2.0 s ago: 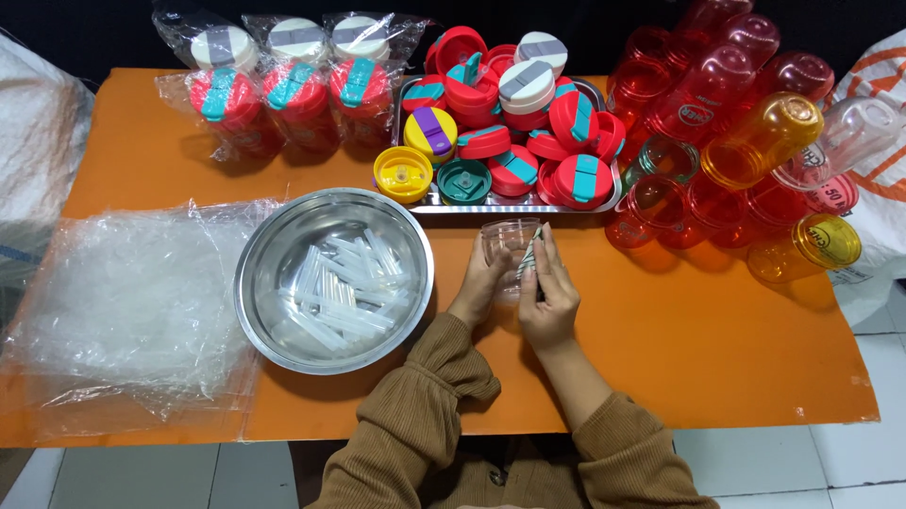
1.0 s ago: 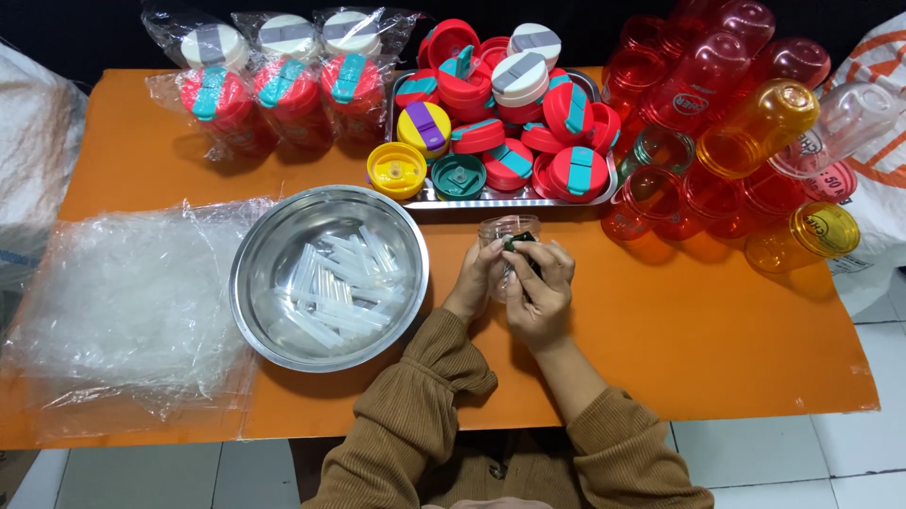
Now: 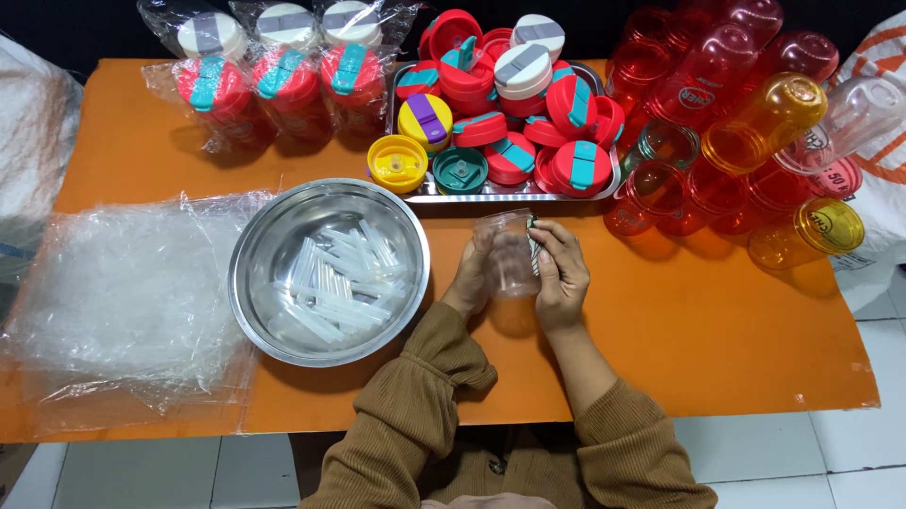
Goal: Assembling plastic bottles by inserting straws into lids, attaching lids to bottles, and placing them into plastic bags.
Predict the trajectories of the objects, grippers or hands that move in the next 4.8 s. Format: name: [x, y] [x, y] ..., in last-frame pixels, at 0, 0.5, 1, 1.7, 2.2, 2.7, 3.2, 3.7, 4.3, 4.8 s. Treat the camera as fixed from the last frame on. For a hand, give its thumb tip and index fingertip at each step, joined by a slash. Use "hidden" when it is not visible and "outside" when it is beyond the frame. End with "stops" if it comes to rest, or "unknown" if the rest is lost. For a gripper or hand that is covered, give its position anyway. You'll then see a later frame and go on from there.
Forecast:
clear plastic bottle: [510, 254] [510, 263] [508, 263] [484, 244] [476, 237] [490, 243] [499, 252] stops
green and white striped cloth: [534, 246] [513, 264] [517, 284] [518, 277] [512, 274] [512, 238] [522, 230] [530, 233] [519, 221] [542, 232]
left hand: [488, 232]/[510, 227] [489, 263]/[499, 205] [499, 259]/[505, 220] [517, 250]/[465, 207] [509, 243]/[446, 204] [488, 235]/[478, 209] [484, 230]/[505, 233] [474, 228]/[501, 225] [490, 224]/[498, 222] [482, 224]/[500, 230]
right hand: [546, 252]/[532, 232] [533, 249]/[516, 236] [540, 261]/[531, 273] [528, 242]/[516, 244] [517, 237]/[512, 235] [506, 263]/[504, 251] [510, 233]/[512, 223] [523, 229]/[520, 227] [519, 232]/[517, 229] [540, 222]/[531, 221]

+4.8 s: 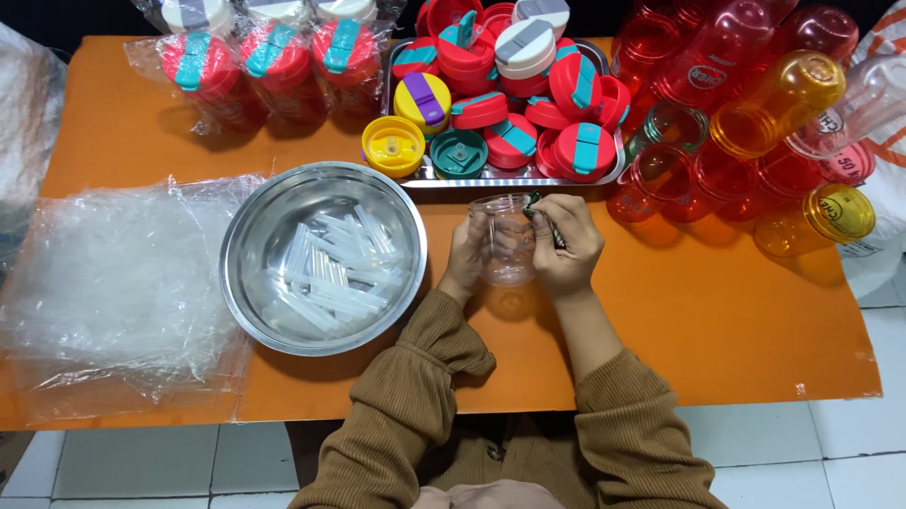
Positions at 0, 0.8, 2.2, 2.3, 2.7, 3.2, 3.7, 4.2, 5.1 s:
green and white striped cloth: [542, 219] [548, 223] [510, 233] [513, 234] [540, 229] [513, 232] [542, 226] stops
left hand: [481, 211]/[500, 217] [498, 224]/[502, 192] [493, 217]/[487, 188] [491, 217]/[487, 189] [473, 214]/[506, 200] [488, 214]/[475, 198] [461, 209]/[497, 201] [482, 206]/[505, 206] [471, 210]/[502, 200]
right hand: [540, 209]/[531, 208] [536, 213]/[535, 207] [497, 241]/[500, 221] [502, 237]/[503, 220] [532, 226]/[528, 213] [501, 229]/[500, 218] [539, 213]/[531, 210] stops

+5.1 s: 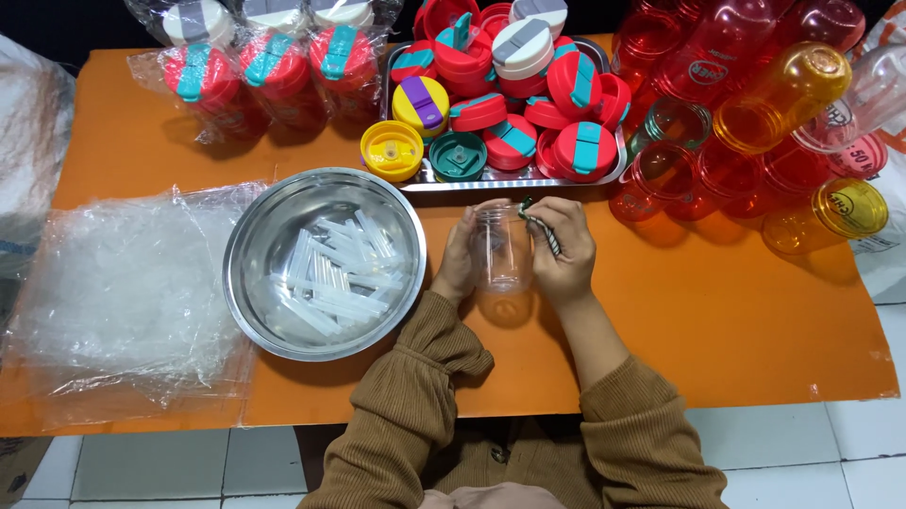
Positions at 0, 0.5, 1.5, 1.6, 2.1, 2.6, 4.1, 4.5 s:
left hand: [470, 211]/[502, 200] [473, 213]/[496, 194] [484, 222]/[505, 203] [485, 228]/[494, 196] [497, 234]/[500, 201] [490, 221]/[494, 187] [519, 258]/[491, 189] [508, 258]/[508, 207]

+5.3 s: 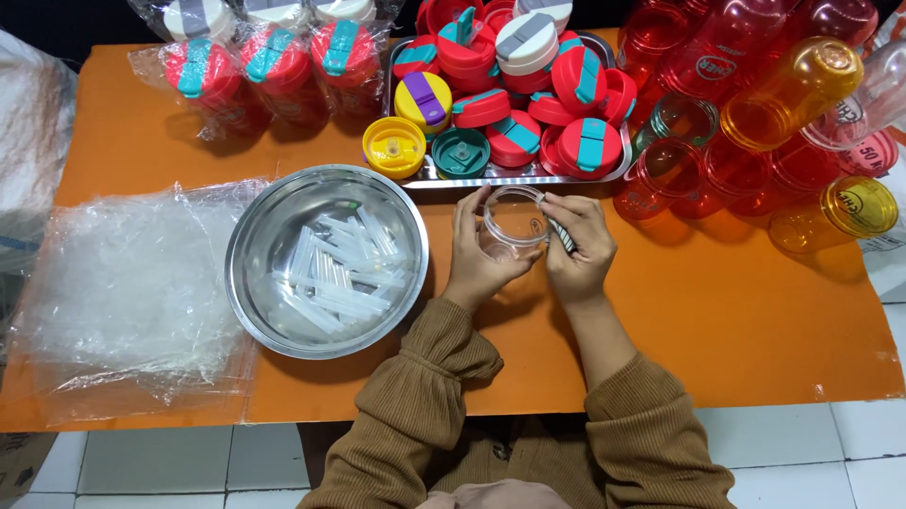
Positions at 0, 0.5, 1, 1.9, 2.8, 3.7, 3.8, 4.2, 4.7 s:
clear plastic bottle: [512, 226] [509, 225] [502, 224] [502, 219] [487, 226] [480, 218] [481, 223] [487, 226] [480, 225]
green and white striped cloth: [558, 230] [549, 242] [538, 246] [543, 247] [497, 229] [482, 223] [485, 217] [510, 214] [494, 215]
left hand: [538, 253]/[488, 186] [541, 261]/[492, 189] [527, 247]/[487, 198] [530, 232]/[486, 192] [455, 202]/[490, 189] [450, 203]/[482, 187] [448, 197]/[477, 175] [446, 206]/[481, 191] [452, 202]/[476, 180]
right hand: [552, 214]/[541, 208] [547, 223]/[532, 215] [532, 230]/[521, 221] [535, 252]/[536, 227] [500, 241]/[491, 207] [471, 262]/[463, 238] [472, 254]/[465, 229] [518, 232]/[514, 193] [496, 233]/[497, 197]

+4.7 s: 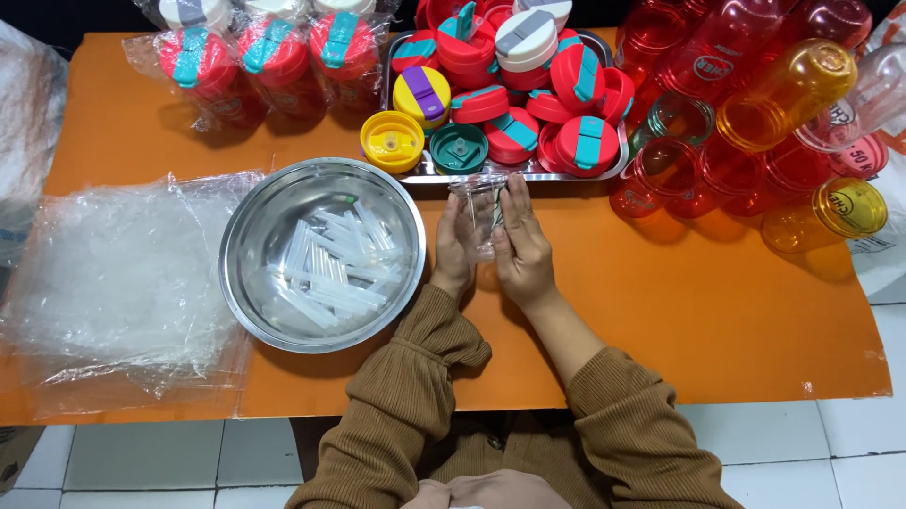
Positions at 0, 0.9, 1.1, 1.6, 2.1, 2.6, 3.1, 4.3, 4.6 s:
clear plastic bottle: [481, 219] [476, 212] [475, 212] [479, 214] [488, 220] [490, 230] [469, 214] [502, 221] [502, 221]
green and white striped cloth: [497, 209] [489, 211] [494, 209] [503, 207] [516, 216] [494, 251] [497, 258] [534, 254] [395, 262]
left hand: [454, 196]/[478, 175] [456, 194]/[467, 174] [468, 196]/[475, 179] [445, 194]/[462, 181] [460, 218]/[486, 186] [471, 219]/[497, 190] [474, 229]/[448, 188] [449, 267]/[453, 249] [353, 261]/[337, 246]
right hand: [498, 227]/[500, 192] [487, 229]/[491, 194] [493, 227]/[497, 190] [508, 226]/[507, 191] [528, 217]/[513, 189] [512, 218]/[496, 232] [505, 227]/[500, 247] [535, 221]/[528, 243] [394, 266]/[379, 254]

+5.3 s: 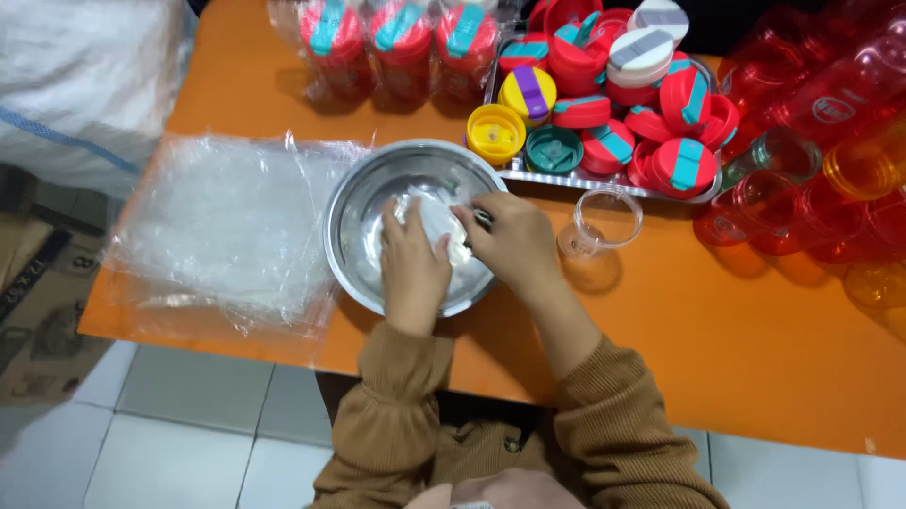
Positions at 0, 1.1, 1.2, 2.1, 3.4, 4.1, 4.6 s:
green and white striped cloth: [480, 216] [642, 197] [633, 199] [649, 195] [623, 223] [641, 217] [701, 208]
short translucent straw: hidden [614, 189] [608, 193] [626, 208] [635, 208] [593, 197] [576, 191]
left hand: [446, 240]/[415, 200] [610, 201]/[607, 224] [600, 193]/[599, 219] [608, 218]/[599, 241] [597, 220]/[587, 250] [597, 194]/[593, 205] [580, 188]/[575, 181]
right hand: [458, 210]/[469, 203] [636, 204]/[638, 189] [623, 209]/[621, 189] [639, 200]/[646, 170] [621, 224]/[618, 204] [634, 201]/[641, 201] [722, 212]/[734, 191]

